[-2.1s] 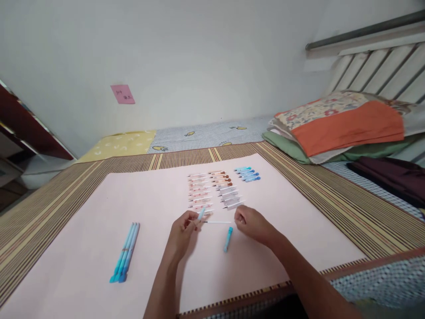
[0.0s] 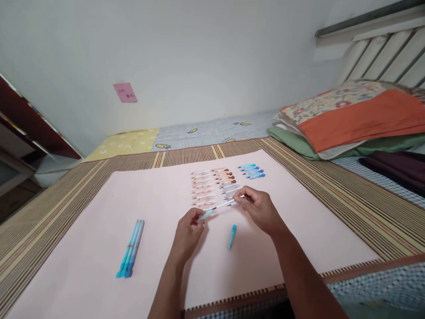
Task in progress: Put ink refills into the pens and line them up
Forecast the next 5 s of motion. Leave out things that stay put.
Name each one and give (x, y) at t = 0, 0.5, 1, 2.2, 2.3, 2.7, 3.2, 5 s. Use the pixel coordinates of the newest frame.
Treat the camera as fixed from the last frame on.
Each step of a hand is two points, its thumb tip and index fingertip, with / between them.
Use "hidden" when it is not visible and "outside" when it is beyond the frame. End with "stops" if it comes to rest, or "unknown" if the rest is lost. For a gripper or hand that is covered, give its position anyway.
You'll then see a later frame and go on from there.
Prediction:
light blue pen front barrel: (207, 215) (206, 216) (216, 219) (215, 232) (215, 232) (216, 233) (212, 232) (197, 218)
white ink refill: (227, 203) (224, 206) (224, 212) (220, 213) (220, 214) (222, 211) (217, 213) (218, 203)
left hand: (204, 219)/(206, 220) (204, 221)/(207, 220) (216, 225)/(216, 226) (219, 223)/(222, 228) (218, 222)/(222, 227) (218, 223)/(224, 227) (216, 220)/(221, 224) (202, 220)/(198, 225)
right hand: (236, 197)/(237, 202) (235, 200)/(235, 205) (225, 204)/(227, 210) (218, 202)/(222, 210) (217, 203)/(220, 211) (222, 198)/(221, 208) (216, 202)/(217, 212) (224, 206)/(225, 205)

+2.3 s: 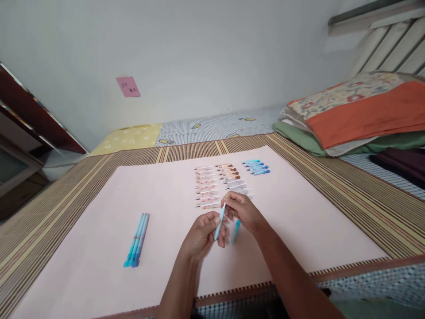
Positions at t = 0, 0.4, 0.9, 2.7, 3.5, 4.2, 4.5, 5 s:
light blue pen front barrel: (219, 226) (220, 227) (217, 226) (201, 213) (187, 208) (187, 208) (191, 207) (185, 208)
white ink refill: (224, 208) (226, 205) (222, 207) (222, 198) (226, 189) (221, 201) stops
left hand: (222, 216)/(226, 221) (223, 217)/(228, 221) (220, 214)/(225, 218) (206, 214)/(202, 219) (185, 204)/(186, 206) (186, 205)/(186, 205) (187, 207)/(191, 200) (184, 208)/(189, 197)
right hand: (222, 198)/(224, 206) (226, 193)/(225, 203) (220, 196)/(221, 206) (228, 201)/(229, 200) (232, 195)/(228, 192) (227, 201)/(228, 200) (227, 196)/(228, 197) (226, 196)/(228, 198)

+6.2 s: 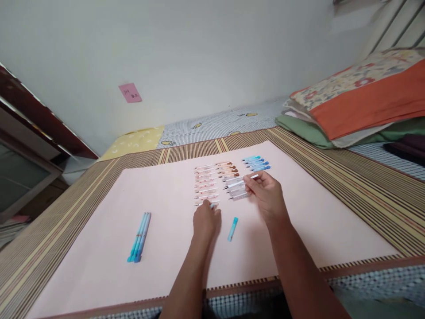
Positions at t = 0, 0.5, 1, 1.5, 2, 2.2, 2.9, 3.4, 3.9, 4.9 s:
light blue pen front barrel: (212, 206) (213, 206) (197, 206) (197, 205) (190, 208) (185, 208) (189, 208) (190, 209) (187, 208) (184, 208)
white ink refill: (241, 182) (242, 182) (221, 188) (212, 192) (215, 191) (215, 192) (212, 195) (212, 195) (210, 196) (206, 198)
left hand: (215, 210)/(214, 210) (217, 207)/(213, 212) (206, 202)/(206, 207) (207, 199)/(208, 205) (197, 201)/(194, 204) (191, 200)/(188, 203) (194, 201)/(189, 204) (194, 201)/(191, 204) (192, 198)/(190, 201) (192, 198)/(189, 200)
right hand: (243, 176)/(248, 180) (245, 175)/(249, 179) (223, 183)/(227, 186) (214, 188)/(218, 191) (218, 186)/(222, 189) (219, 186)/(223, 190) (215, 189)/(219, 192) (214, 190)/(219, 192) (213, 191)/(219, 194) (211, 193)/(214, 206)

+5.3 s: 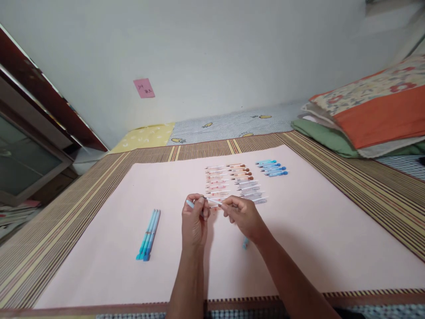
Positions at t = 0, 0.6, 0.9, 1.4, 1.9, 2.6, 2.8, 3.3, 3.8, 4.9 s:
light blue pen front barrel: (193, 206) (194, 207) (187, 206) (190, 206) (194, 204) (234, 235) (235, 230) (228, 226) (225, 214) (219, 209)
white ink refill: (218, 203) (220, 202) (216, 210) (217, 210) (214, 208) (237, 223) (235, 219) (230, 212) (225, 204) (219, 201)
left hand: (204, 197)/(200, 199) (187, 199)/(186, 197) (180, 200)/(179, 198) (182, 199)/(182, 197) (188, 196)/(190, 195) (242, 222)/(241, 219) (243, 223)/(243, 218) (234, 209)/(235, 221) (226, 205)/(231, 213) (232, 208)/(227, 212)
right hand: (221, 204)/(222, 210) (223, 204)/(224, 211) (220, 213)/(220, 219) (221, 212)/(221, 218) (222, 211)/(221, 218) (228, 201)/(223, 201) (227, 199)/(221, 196) (230, 198)/(221, 196) (258, 219)/(258, 219) (233, 210)/(227, 208)

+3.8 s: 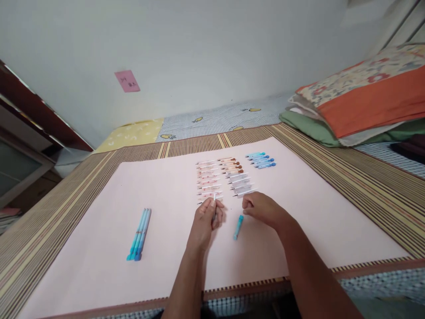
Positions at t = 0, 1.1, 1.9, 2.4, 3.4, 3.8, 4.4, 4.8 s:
light blue pen front barrel: (214, 209) (209, 205) (205, 204) (203, 203) (200, 203) (201, 205) (204, 204) (216, 209)
white ink refill: (214, 198) (209, 196) (203, 195) (201, 194) (198, 195) (199, 195) (205, 194) (220, 201)
turquoise pen rear barrel: (238, 227) (238, 227) (238, 227) (236, 230) (220, 192) (220, 192) (222, 192) (227, 191)
left hand: (215, 199)/(221, 207) (221, 202)/(216, 207) (215, 202)/(217, 203) (214, 201)/(210, 205) (212, 199)/(210, 204) (213, 200)/(209, 205) (205, 197)/(214, 203) (219, 204)/(225, 209)
right hand: (248, 211)/(247, 211) (222, 204)/(216, 202) (218, 202)/(209, 196) (239, 219)/(244, 216) (225, 186)/(228, 184) (224, 187)/(227, 185) (226, 187)/(227, 186) (230, 185)/(231, 184)

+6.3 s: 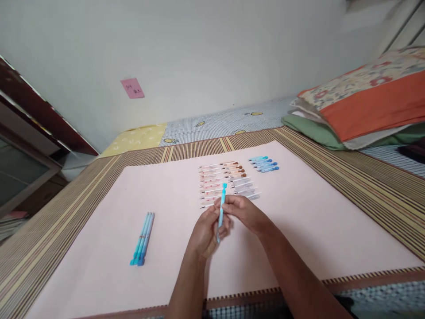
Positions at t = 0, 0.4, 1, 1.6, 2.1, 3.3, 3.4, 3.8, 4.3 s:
light blue pen front barrel: (220, 223) (221, 225) (219, 214) (219, 212) (220, 211) (222, 216) (222, 219) (222, 218) (223, 213)
left hand: (224, 207)/(226, 210) (228, 211)/(220, 201) (224, 210)/(224, 209) (226, 209)/(213, 207) (227, 208)/(213, 203) (226, 209)/(222, 205) (226, 210)/(223, 207) (228, 215)/(222, 218) (230, 215)/(222, 217)
right hand: (221, 204)/(215, 205) (221, 205)/(222, 209) (215, 208)/(224, 208) (217, 205)/(222, 209) (220, 201)/(213, 202) (218, 202)/(220, 206) (219, 201)/(222, 207) stops

